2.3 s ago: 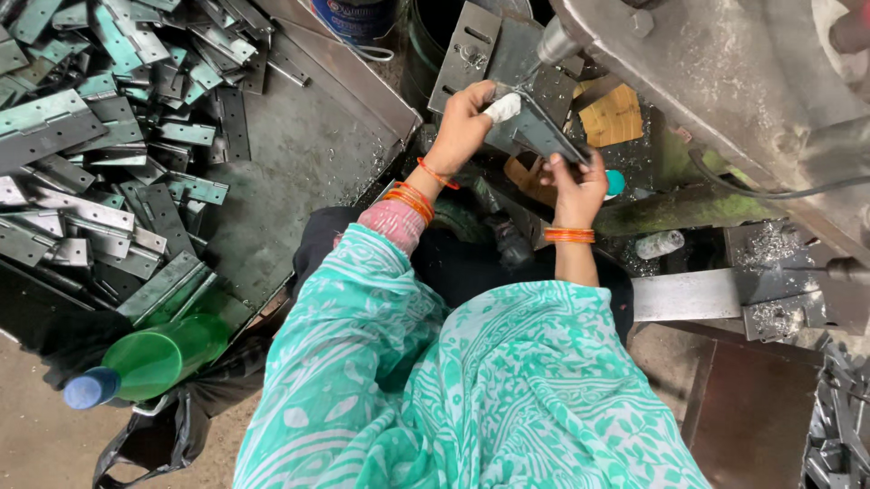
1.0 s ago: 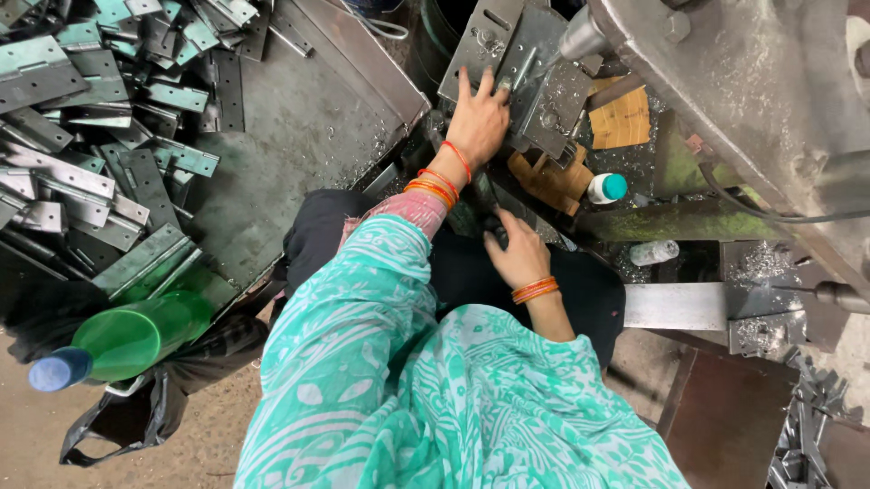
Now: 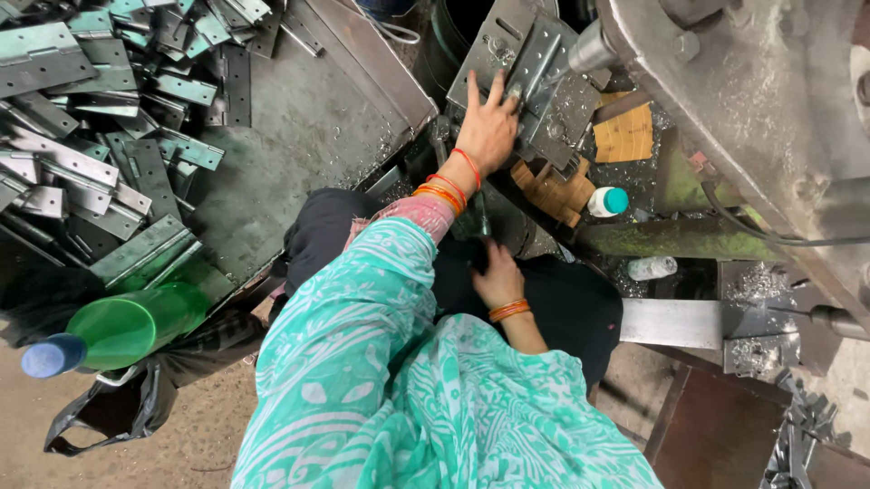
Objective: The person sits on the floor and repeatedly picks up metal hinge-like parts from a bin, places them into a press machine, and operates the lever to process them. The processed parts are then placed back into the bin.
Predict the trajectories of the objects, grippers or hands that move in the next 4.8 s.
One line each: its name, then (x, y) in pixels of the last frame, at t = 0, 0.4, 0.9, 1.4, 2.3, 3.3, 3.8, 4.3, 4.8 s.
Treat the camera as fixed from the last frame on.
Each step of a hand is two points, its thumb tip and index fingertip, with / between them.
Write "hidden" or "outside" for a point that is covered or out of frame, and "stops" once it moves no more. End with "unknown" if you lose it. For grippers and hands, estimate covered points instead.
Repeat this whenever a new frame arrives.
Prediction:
press lever with black knob: (480, 221) (476, 225) (463, 210) (464, 205) (467, 202) (480, 199) (480, 196) (466, 226) (468, 225)
steel hinge with holes: (540, 68) (552, 48) hidden hidden hidden hidden hidden hidden hidden
steel hinge with holes: hidden hidden hidden hidden (306, 172) (491, 110) (517, 91) (526, 73) (518, 83)
left hand: (515, 123)/(505, 116) (527, 104)/(517, 96) (391, 100)/(380, 77) (236, 164)/(244, 162) (293, 191)/(296, 161) (467, 106)/(483, 68) (477, 156)/(478, 138) (485, 136)/(484, 124) (495, 123)/(489, 118)
right hand: (470, 264)/(483, 232) (461, 269)/(473, 239) (484, 242)/(492, 218) (484, 238)/(492, 217) (481, 238)/(487, 216) (479, 238)/(488, 212) (473, 243)/(483, 211) (449, 270)/(462, 242) (459, 260)/(472, 231)

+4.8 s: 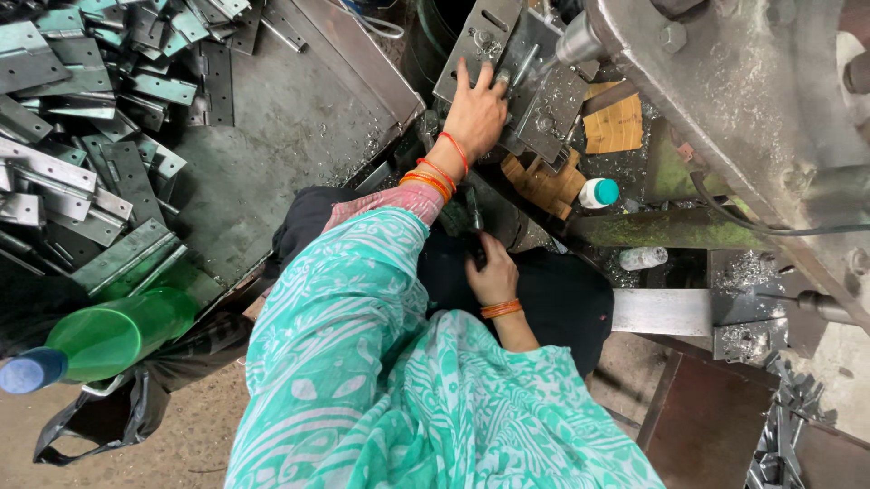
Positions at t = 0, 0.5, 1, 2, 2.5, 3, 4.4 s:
press lever with black knob: (474, 215) (478, 199) (479, 200) (466, 220) (473, 197) (477, 194) (473, 212)
steel hinge with holes: (523, 68) (519, 67) (527, 56) (539, 36) (524, 48) (495, 108) (515, 90)
left hand: (500, 111)/(494, 105) (502, 112)/(494, 105) (504, 105)/(497, 99) (517, 88)/(502, 74) (501, 101)/(491, 98) (482, 143)/(478, 133) (487, 126)/(488, 113)
right hand: (466, 251)/(478, 221) (476, 239)/(488, 211) (475, 244)/(485, 211) (457, 257)/(469, 227) (472, 244)/(485, 211) (470, 231)/(484, 198) (462, 255)/(473, 226)

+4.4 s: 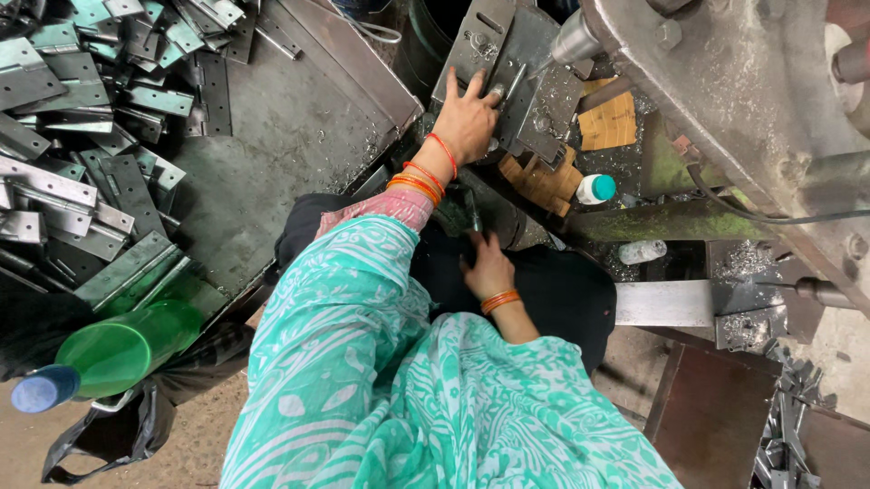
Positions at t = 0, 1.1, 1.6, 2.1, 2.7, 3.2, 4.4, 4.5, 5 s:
press lever with black knob: (472, 216) (475, 199) (473, 208) (467, 228) (445, 213) (449, 212) (462, 204) stops
steel hinge with holes: (511, 95) (520, 64) (530, 49) (537, 44) hidden hidden hidden hidden hidden
steel hinge with holes: hidden hidden hidden hidden hidden hidden (313, 125) (376, 114) (488, 108)
left hand: (484, 131)/(485, 118) (502, 98)/(497, 97) (502, 107)/(494, 99) (508, 101)/(501, 91) (260, 140)/(255, 121) (140, 183)/(128, 174) (298, 128)/(296, 74) (355, 118)/(365, 61) (464, 132)/(474, 102)
right hand: (462, 260)/(472, 230) (474, 239)/(484, 214) (462, 249)/(472, 222) (457, 264)/(464, 238) (460, 248)/(468, 223) (457, 252)/(465, 226) (457, 250)/(465, 226) (456, 246)/(464, 221) (454, 243)/(464, 219)

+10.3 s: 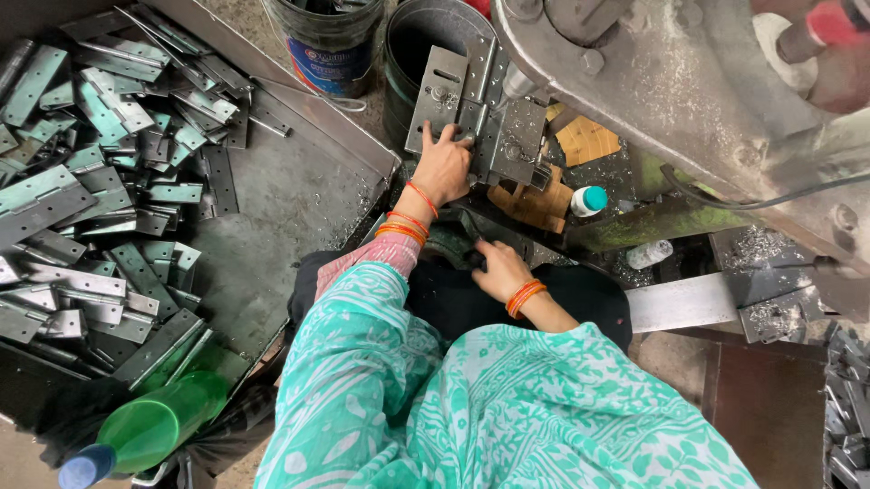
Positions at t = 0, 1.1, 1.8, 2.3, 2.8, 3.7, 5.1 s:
press lever with black knob: (470, 228) (471, 231) (467, 225) (465, 249) (468, 240) (463, 228) (468, 262)
steel hinge with holes: (481, 120) (481, 117) (482, 103) (484, 103) (485, 101) (485, 100) (496, 98)
left hand: (462, 181)/(460, 167) (469, 177)/(465, 163) (473, 174)/(467, 159) (474, 174)/(468, 161) (464, 166)/(461, 163) (472, 145)/(469, 144) (482, 133)/(474, 126)
right hand: (478, 277)/(478, 249) (483, 271)/(485, 245) (485, 258)/(486, 235) (469, 290)/(471, 267) (476, 279)/(478, 252) (477, 266)/(480, 244) (462, 305)/(464, 280)

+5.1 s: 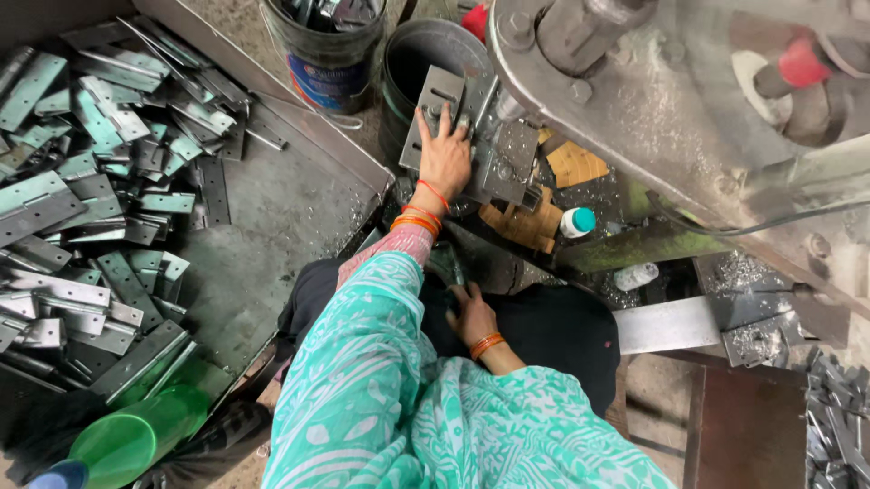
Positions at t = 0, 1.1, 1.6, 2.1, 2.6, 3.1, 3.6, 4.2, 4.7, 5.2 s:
press lever with black knob: (455, 269) (480, 236) (488, 251) (488, 251) (468, 268) (466, 264) (462, 261) (464, 256) (449, 255) (435, 249)
steel hinge with holes: (484, 111) (475, 165) (511, 173) (477, 166) (477, 153) (476, 132) (474, 123) (481, 102) hidden hidden
left hand: (470, 144)/(462, 137) (454, 189)/(457, 177) (479, 161)/(485, 147) (467, 196)/(459, 178) (462, 193)/(462, 173) (463, 166)/(460, 159) (469, 154)/(463, 151) (470, 148)/(462, 138) (425, 151)/(414, 128) (250, 308)/(224, 292)
right hand: (449, 312)/(451, 287) (458, 273)/(466, 248) (535, 196)/(542, 190) (479, 213)/(478, 185) (461, 312)/(465, 281) (460, 309)/(464, 276) (463, 306)/(467, 277) (466, 298)/(472, 273) (471, 277)/(472, 253) (464, 269)/(467, 244)

